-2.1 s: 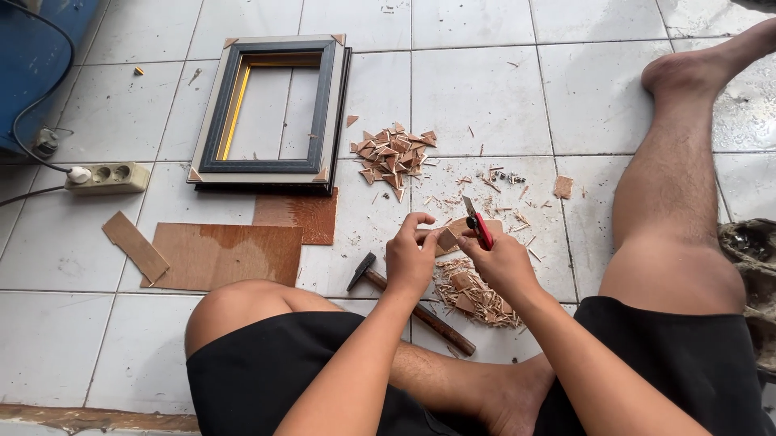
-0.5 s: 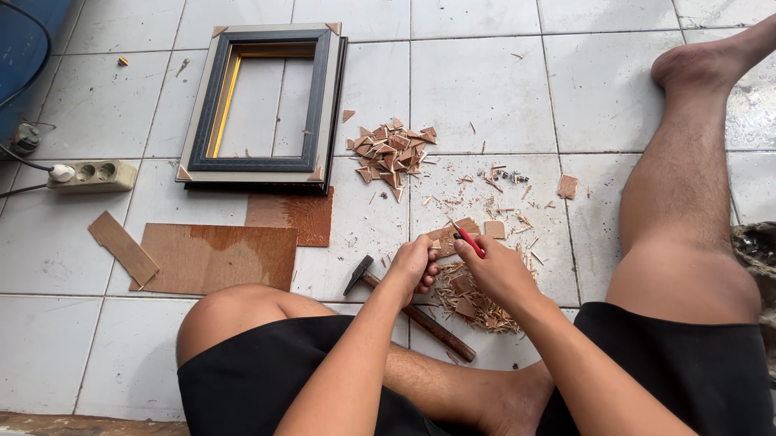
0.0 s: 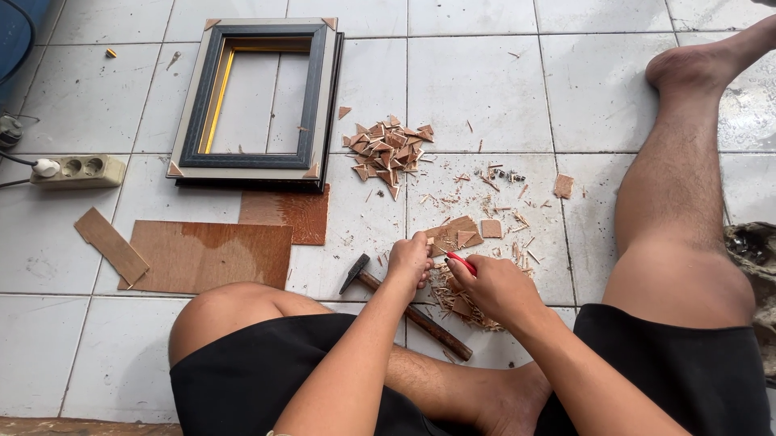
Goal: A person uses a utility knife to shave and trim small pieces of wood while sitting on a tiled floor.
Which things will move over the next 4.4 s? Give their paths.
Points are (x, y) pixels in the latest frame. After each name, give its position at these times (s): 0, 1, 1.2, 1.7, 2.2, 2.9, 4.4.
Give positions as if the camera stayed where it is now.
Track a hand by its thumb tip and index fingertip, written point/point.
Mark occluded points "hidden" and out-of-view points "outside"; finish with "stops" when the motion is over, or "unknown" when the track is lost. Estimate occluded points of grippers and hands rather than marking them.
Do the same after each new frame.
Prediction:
red utility knife: (460, 260) (449, 254) (454, 260) (445, 249) (482, 227) (475, 225) (460, 261)
small triangular wood chip: (430, 242) (428, 244) (428, 243) (429, 244) (451, 243) (448, 244) (436, 247)
left hand: (424, 239)/(427, 252) (425, 241)/(423, 251) (425, 240)/(424, 250) (426, 240)/(425, 250) (452, 241)/(450, 261) (446, 243)/(444, 256) (425, 244)/(437, 252)
right hand: (453, 262)/(465, 285) (447, 256)/(463, 285) (448, 263)/(466, 289) (446, 255)/(458, 289) (459, 241)/(465, 247) (451, 243)/(456, 244) (454, 262)/(468, 286)

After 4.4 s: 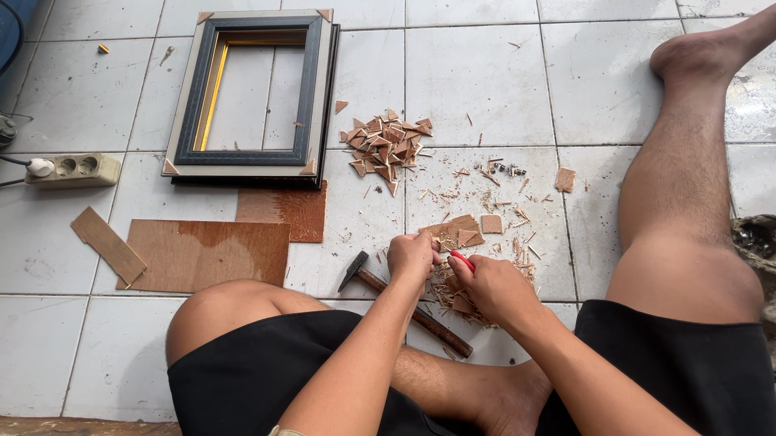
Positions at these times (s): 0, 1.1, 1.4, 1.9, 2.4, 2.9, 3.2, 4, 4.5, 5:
red utility knife: (460, 258) (483, 227) (484, 229) (489, 218) (513, 203) (524, 199) (523, 201) (475, 220) (465, 255) (461, 256)
small triangular wood chip: (435, 243) (421, 188) hidden hidden hidden hidden hidden hidden hidden hidden
small triangular wood chip: (466, 236) (466, 236) (470, 240) (469, 235) (491, 208) (498, 204) (494, 206) (447, 238) (431, 235) (430, 236)
left hand: (424, 241)/(436, 249) (412, 192)/(410, 191) (414, 218)/(410, 195) (436, 242)/(437, 234) (430, 249)/(435, 239) (434, 249)/(443, 239) (420, 238)/(426, 226) (435, 231)/(442, 241) (424, 239)/(429, 248) (423, 240)/(427, 247)
right hand: (454, 260)/(468, 284) (482, 234)/(480, 265) (464, 243)/(486, 229) (465, 245)/(473, 244) (489, 218)/(489, 204) (497, 212)/(498, 201) (495, 212)/(495, 203) (457, 232)/(455, 238) (454, 255)/(463, 269) (454, 258)/(467, 272)

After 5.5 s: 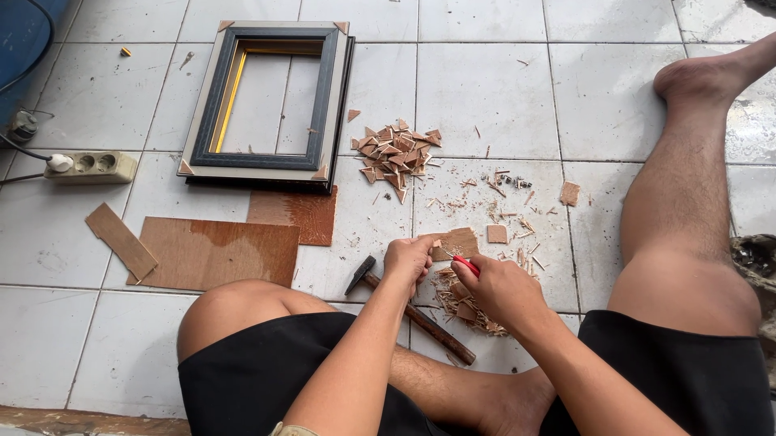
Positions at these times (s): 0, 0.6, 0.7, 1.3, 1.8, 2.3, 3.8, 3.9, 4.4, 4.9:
red utility knife: (464, 263) (453, 252) (453, 252) (475, 244) (488, 232) (488, 232) (458, 268) (457, 266) (455, 262) (490, 248)
small triangular wood chip: (436, 243) (435, 242) (435, 242) (437, 245) (459, 241) (456, 243) (438, 253) (438, 252) (439, 253) (435, 234)
left hand: (429, 248)/(431, 252) (428, 247)/(431, 252) (429, 246)/(431, 251) (432, 247)/(432, 256) (462, 241)/(448, 234) (455, 252)/(447, 231) (428, 250)/(438, 257) (428, 250)/(438, 258) (426, 250)/(437, 256) (431, 231)/(430, 237)
right hand: (455, 264)/(471, 283) (449, 254)/(465, 273) (450, 253)/(464, 272) (475, 249)/(475, 274) (468, 242)/(473, 255) (464, 240)/(468, 250) (456, 270)/(470, 291) (453, 268)/(467, 291) (452, 264)/(465, 286) (488, 250)/(491, 277)

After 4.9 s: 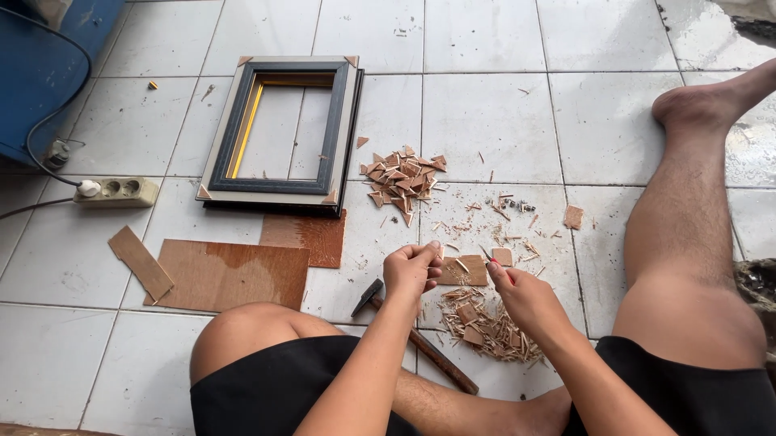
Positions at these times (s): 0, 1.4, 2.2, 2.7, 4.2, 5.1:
red utility knife: (493, 265) (545, 231) (489, 242) (492, 248) (484, 291) (489, 262)
short plywood strip: (461, 271) (455, 248) (464, 267) (472, 259) stops
small triangular wood chip: (438, 251) (366, 105) stops
small square plywood piece: (502, 257) (514, 237) (474, 255) (464, 261) stops
left hand: (434, 248)/(434, 254) (440, 261)/(436, 253) (444, 261)/(444, 244) (454, 266)/(455, 266) (451, 268)/(444, 270) (444, 258)/(445, 260)
right hand: (491, 267)/(495, 294) (514, 241)/(521, 242) (472, 255)/(472, 261) (484, 260)/(484, 260) (486, 292)/(499, 325) (491, 263)/(497, 300)

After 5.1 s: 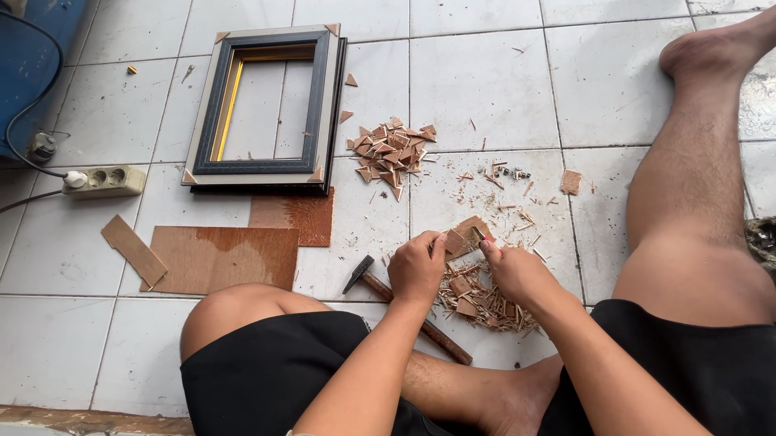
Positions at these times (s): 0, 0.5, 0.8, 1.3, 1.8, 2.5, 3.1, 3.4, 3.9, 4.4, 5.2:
red utility knife: (485, 241) (468, 242) (457, 241) (461, 255) (468, 271) (489, 229) (499, 227) (484, 227) (482, 229) (479, 265) (473, 264)
left hand: (438, 239)/(441, 241) (440, 248)/(437, 249) (440, 247)/(437, 250) (443, 247)/(438, 254) (440, 250)/(434, 252) (443, 232)/(444, 240) (446, 241)/(450, 249) (440, 237)/(449, 243) (453, 256)/(448, 267) (444, 248)/(451, 260) (444, 250)/(450, 258)
right hand: (487, 242)/(494, 280) (465, 246)/(477, 285) (452, 247)/(464, 279) (460, 254)/(473, 287) (468, 276)/(483, 317) (469, 248)/(475, 242) (482, 251)/(490, 265) (461, 248)/(467, 253) (466, 246)/(472, 257) (471, 262)/(488, 290) (467, 264)/(487, 288)

